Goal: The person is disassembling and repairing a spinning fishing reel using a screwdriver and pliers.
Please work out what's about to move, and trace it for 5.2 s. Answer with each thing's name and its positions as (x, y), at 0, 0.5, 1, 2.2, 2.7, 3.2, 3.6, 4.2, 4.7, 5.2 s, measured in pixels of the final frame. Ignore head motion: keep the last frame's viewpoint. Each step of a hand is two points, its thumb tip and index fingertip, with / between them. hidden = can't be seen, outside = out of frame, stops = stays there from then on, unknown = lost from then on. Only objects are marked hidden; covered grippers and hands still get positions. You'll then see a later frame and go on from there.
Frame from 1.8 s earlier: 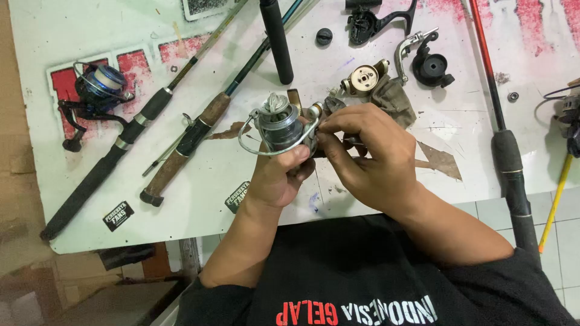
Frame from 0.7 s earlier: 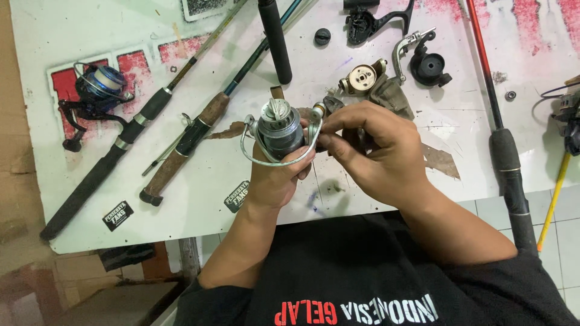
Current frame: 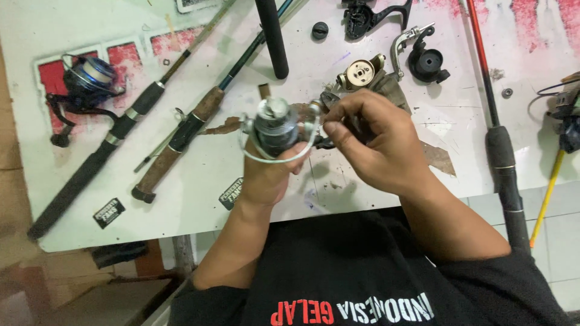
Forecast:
silver spinning reel: (277, 129) (251, 119) (282, 120) (280, 121) (253, 120) (249, 117) (250, 117) stops
metal screwdriver: hidden hidden hidden (347, 106) (343, 130) (326, 135) (327, 138) stops
left hand: (305, 150)/(294, 115) (261, 132)/(249, 109) (311, 141)/(267, 106) (294, 149)/(255, 77) (257, 141)/(235, 85) (242, 123)/(230, 79) (245, 125)/(229, 81) (247, 126)/(230, 82) (260, 134)/(216, 76) (260, 133)/(224, 81)
right hand: (327, 129)/(331, 122) (325, 124)/(323, 118) (316, 143)/(320, 100) (352, 121)/(339, 90) (347, 154)/(335, 124) (343, 153)/(329, 132) (346, 150)/(331, 138) (346, 151)/(332, 139) (348, 142)/(334, 157) (339, 155)/(333, 142)

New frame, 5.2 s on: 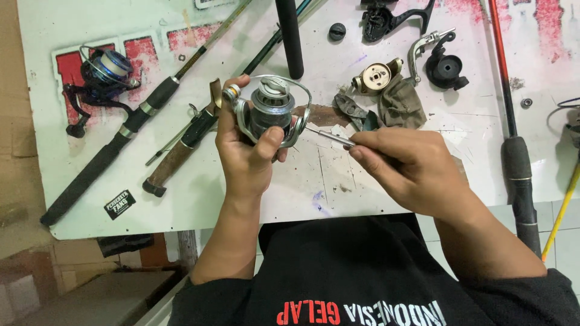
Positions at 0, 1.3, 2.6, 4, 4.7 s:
metal screwdriver: (344, 140) (342, 140) (336, 142) (329, 142) (328, 140)
left hand: (277, 130)/(244, 77) (263, 113)/(256, 76) (273, 120)/(263, 90) (279, 132)/(246, 75) (280, 131)/(244, 74)
right hand: (355, 156)/(349, 143) (333, 157)/(343, 136) (345, 157)/(334, 137) (348, 151)/(340, 130) (366, 143)/(340, 123)

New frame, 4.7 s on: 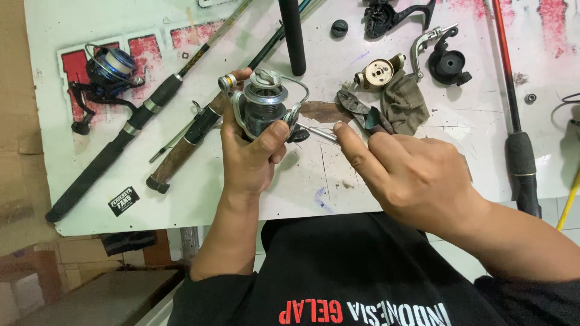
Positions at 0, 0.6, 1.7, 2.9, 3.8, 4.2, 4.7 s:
silver spinning reel: (265, 105) (268, 113) (254, 100) (256, 99) (258, 99) (230, 110) (228, 110)
metal screwdriver: (330, 136) (322, 140) (334, 142) (330, 139) (344, 135) (386, 95) (392, 100)
left hand: (282, 127)/(246, 70) (270, 124)/(271, 92) (265, 121)/(230, 57) (282, 124)/(232, 58) (274, 125)/(240, 52) (214, 120)/(245, 107) (197, 108)/(229, 97)
right hand: (369, 139)/(342, 119) (357, 142)/(337, 119) (353, 151)/(337, 158) (347, 158)/(335, 148) (360, 148)/(344, 137) (384, 115)/(381, 100) (385, 121)/(388, 108)

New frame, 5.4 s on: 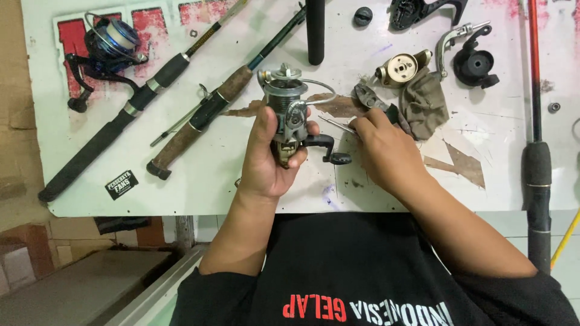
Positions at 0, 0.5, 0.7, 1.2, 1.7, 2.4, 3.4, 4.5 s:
silver spinning reel: (288, 111) (305, 121) (316, 120) (332, 113) (323, 112) (328, 104) (327, 103) (329, 111)
metal screwdriver: (344, 127) (415, 113) (422, 110) (408, 118) (440, 117) (425, 123) (418, 140) (416, 129)
left hand: (264, 106)/(284, 97) (322, 164)/(296, 90) (303, 143)/(309, 93) (289, 104)/(328, 87) (298, 110)/(334, 99) (309, 112)/(332, 89) (314, 117)/(323, 85) (329, 144)/(312, 87)
right hand: (365, 137)/(358, 128) (380, 118)/(379, 101) (381, 121)/(380, 84) (371, 137)/(360, 109) (388, 133)/(391, 112) (365, 125)/(378, 111) (364, 123)/(380, 109) (378, 116)/(384, 122)

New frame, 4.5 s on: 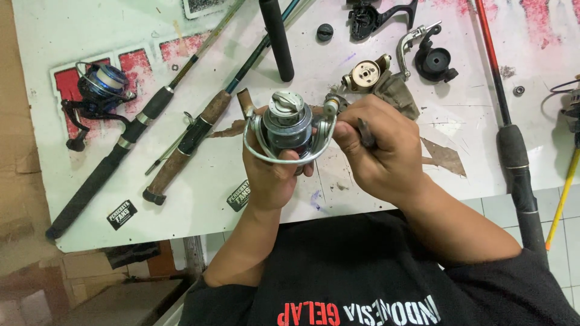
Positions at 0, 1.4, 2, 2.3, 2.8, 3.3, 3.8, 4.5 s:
silver spinning reel: (288, 127) (257, 125) (260, 124) (260, 123) (278, 120) (234, 112) (218, 112) (224, 114)
metal screwdriver: (365, 133) (344, 135) (340, 135) (342, 133) (340, 123) (309, 167) (290, 195) (297, 155)
left hand: (290, 157)/(272, 107) (242, 135)/(257, 108) (250, 136)/(257, 108) (258, 140)/(251, 113) (278, 137)/(270, 98) (216, 116)/(227, 97) (198, 121)/(217, 104) (209, 119)/(215, 100)
right hand: (329, 126)/(337, 131) (361, 150)/(346, 127) (356, 149)/(340, 128) (359, 147)/(342, 126) (352, 138)/(341, 121) (338, 161)/(333, 142) (304, 191)/(302, 189) (319, 156)/(314, 152)

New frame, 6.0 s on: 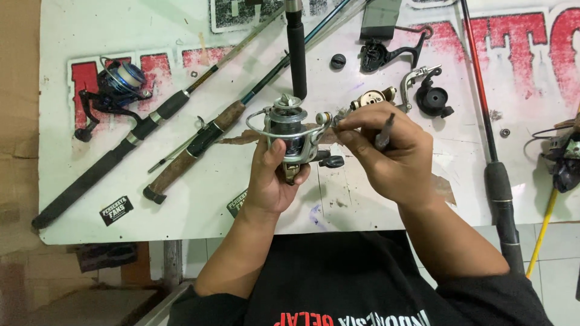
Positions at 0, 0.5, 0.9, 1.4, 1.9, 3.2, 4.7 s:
silver spinning reel: (290, 133) (294, 126) (293, 126) (292, 129) (297, 136) (294, 129) (264, 124)
metal screwdriver: (384, 133) (362, 148) (371, 142) (362, 154) (382, 127) (372, 132) (355, 140)
left hand: (280, 138)/(289, 119) (286, 133)/(291, 115) (292, 139)/(287, 112) (305, 143)/(280, 112) (314, 158)/(286, 120) (301, 143)/(285, 114) (257, 134)/(263, 107)
right hand: (336, 130)/(339, 124) (329, 126)/(330, 122) (332, 127)/(337, 124) (339, 125)/(340, 122) (343, 133)/(347, 144) (336, 125)/(338, 123) (384, 159)/(376, 142)

